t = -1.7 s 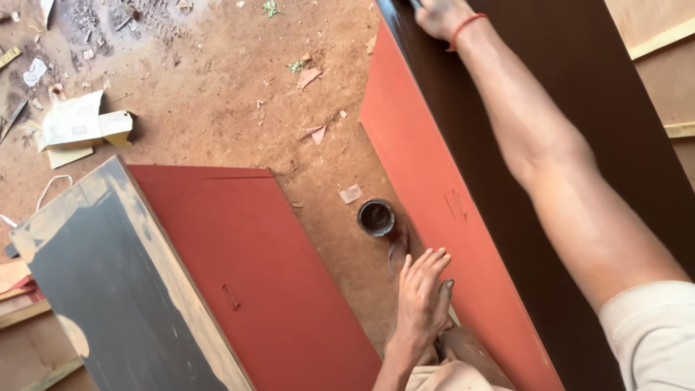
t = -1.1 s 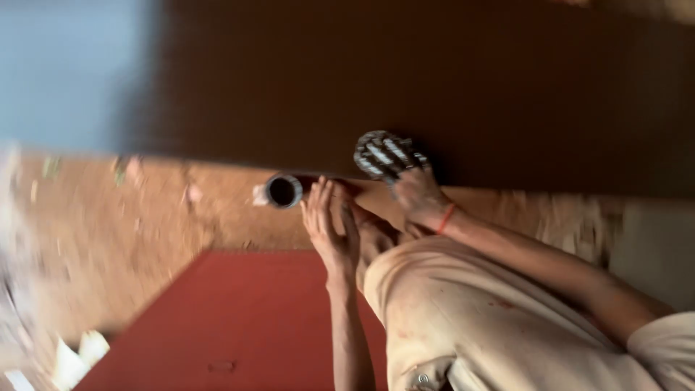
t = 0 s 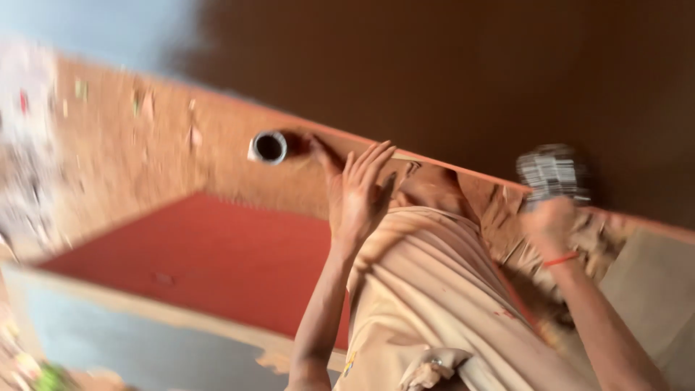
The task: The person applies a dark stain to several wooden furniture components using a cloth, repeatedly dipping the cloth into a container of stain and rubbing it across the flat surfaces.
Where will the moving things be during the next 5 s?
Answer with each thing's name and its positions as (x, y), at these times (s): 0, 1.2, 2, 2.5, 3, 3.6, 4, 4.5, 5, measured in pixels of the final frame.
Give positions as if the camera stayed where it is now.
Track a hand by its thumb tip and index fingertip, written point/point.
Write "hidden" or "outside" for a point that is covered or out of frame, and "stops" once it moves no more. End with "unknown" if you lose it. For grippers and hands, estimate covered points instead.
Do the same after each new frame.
dark stain-soaked cloth: (552, 174) (44, 53) (594, 167) outside (442, 106) (178, 67) (25, 56) outside outside
left hand: (394, 177)/(390, 148) (198, 182)/(178, 169) (373, 162)/(371, 138) (416, 170)/(417, 145) (350, 171)/(343, 142) (175, 188)/(152, 166) (79, 165)/(47, 143) outside outside
right hand: (557, 190)/(559, 189) (64, 67)/(38, 57) (566, 202)/(570, 204) outside (446, 131)/(436, 125) (198, 85)/(167, 80) (52, 70)/(14, 72) outside outside

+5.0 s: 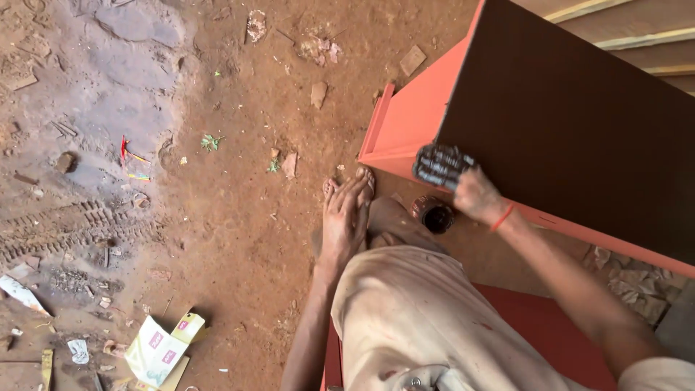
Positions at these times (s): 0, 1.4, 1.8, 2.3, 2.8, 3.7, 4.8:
dark stain-soaked cloth: (442, 166) (489, 78) (451, 102) (495, 4) (437, 177) (440, 191) (480, 34)
left hand: (364, 202)/(364, 180) (359, 109)/(371, 81) (347, 118)/(356, 87) (338, 149)/(340, 119) (335, 132)/(338, 101) (327, 128)/(336, 97) (389, 149)/(398, 124)
right hand: (449, 184)/(417, 170) (515, 88)/(489, 51) (463, 122)/(455, 116) (501, 11)/(501, 16) (453, 184)/(433, 181) (448, 209)/(434, 201) (481, 61)/(482, 58)

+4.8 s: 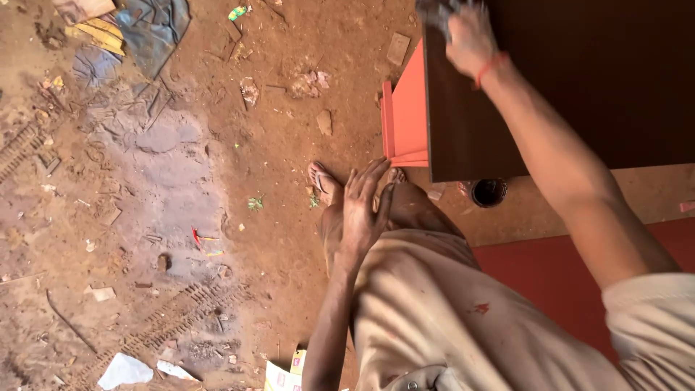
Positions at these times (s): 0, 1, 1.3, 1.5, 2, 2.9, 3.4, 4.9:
dark stain-soaked cloth: (443, 12) outside outside (468, 14) outside (408, 26) (409, 3) (410, 28)
left hand: (389, 186)/(387, 161) (370, 110)/(372, 81) (323, 30)/outside outside outside outside outside outside
right hand: (455, 37)/(455, 33) outside outside (483, 1)/outside outside (392, 13)/(418, 22) outside (403, 23)/(400, 34)

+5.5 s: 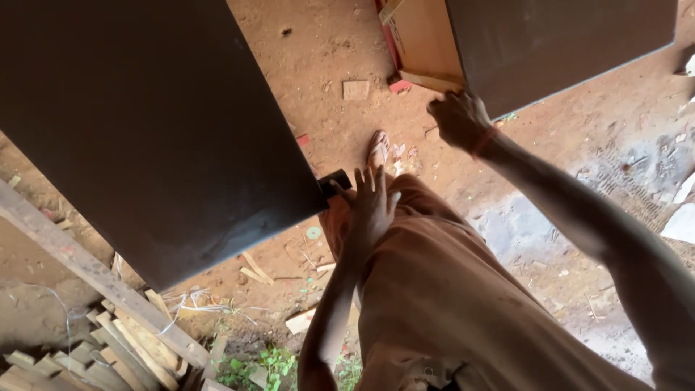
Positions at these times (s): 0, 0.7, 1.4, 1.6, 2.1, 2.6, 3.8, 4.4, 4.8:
dark stain-soaked cloth: (445, 106) (454, 128) (491, 152) (483, 130) (568, 57) (494, 123) (600, 45) outside (656, 42)
left hand: (399, 192)/(379, 165) (385, 188)/(367, 162) (373, 194)/(367, 168) (387, 193)/(386, 163) (473, 164)/(467, 131) (472, 155)/(465, 125) (503, 148)/(505, 120) (681, 88)/(678, 62) (694, 39)/(693, 11)
right hand: (441, 116)/(435, 112) (452, 150)/(449, 126) (492, 154)/(498, 136) (493, 123)/(486, 111) (548, 63)/(579, 49) (470, 143)/(481, 117) (593, 63)/(595, 50) outside (648, 54)/(653, 22)

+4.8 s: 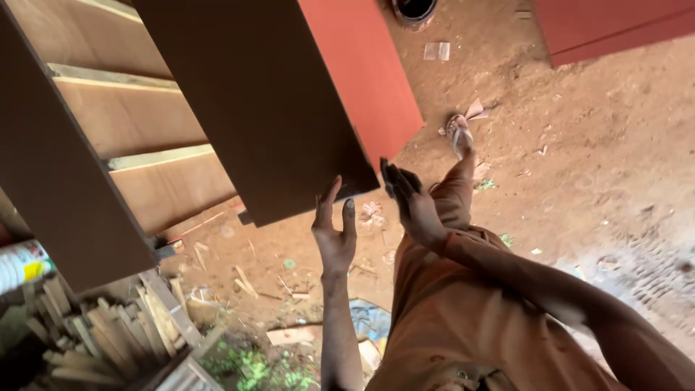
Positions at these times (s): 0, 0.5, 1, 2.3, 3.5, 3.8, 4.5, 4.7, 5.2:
dark stain-soaked cloth: (399, 182) (328, 55) outside outside outside outside outside outside outside
left hand: (350, 201)/(338, 180) (348, 108)/(329, 89) outside outside outside outside outside outside outside
right hand: (396, 192)/(387, 167) (321, 80)/(309, 32) outside outside outside outside outside outside outside

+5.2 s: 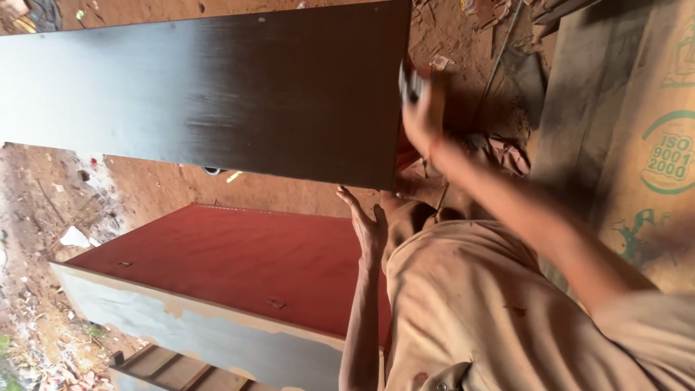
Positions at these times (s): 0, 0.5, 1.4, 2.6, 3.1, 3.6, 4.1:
dark stain-soaked cloth: (410, 85) (400, 155) (409, 156) (439, 81) (425, 79) outside (423, 123)
left hand: (375, 206)/(338, 192) (377, 208)/(338, 188) (374, 210)/(338, 184) (373, 204)/(333, 191) (375, 192)/(333, 184) (378, 201)/(349, 180) (345, 153)/(323, 126)
right hand: (408, 96)/(410, 91) (400, 169)/(404, 155) (409, 166)/(413, 154) (453, 50)/(416, 62) (433, 107)/(432, 101) (458, 4)/(453, 12) (454, 127)/(457, 124)

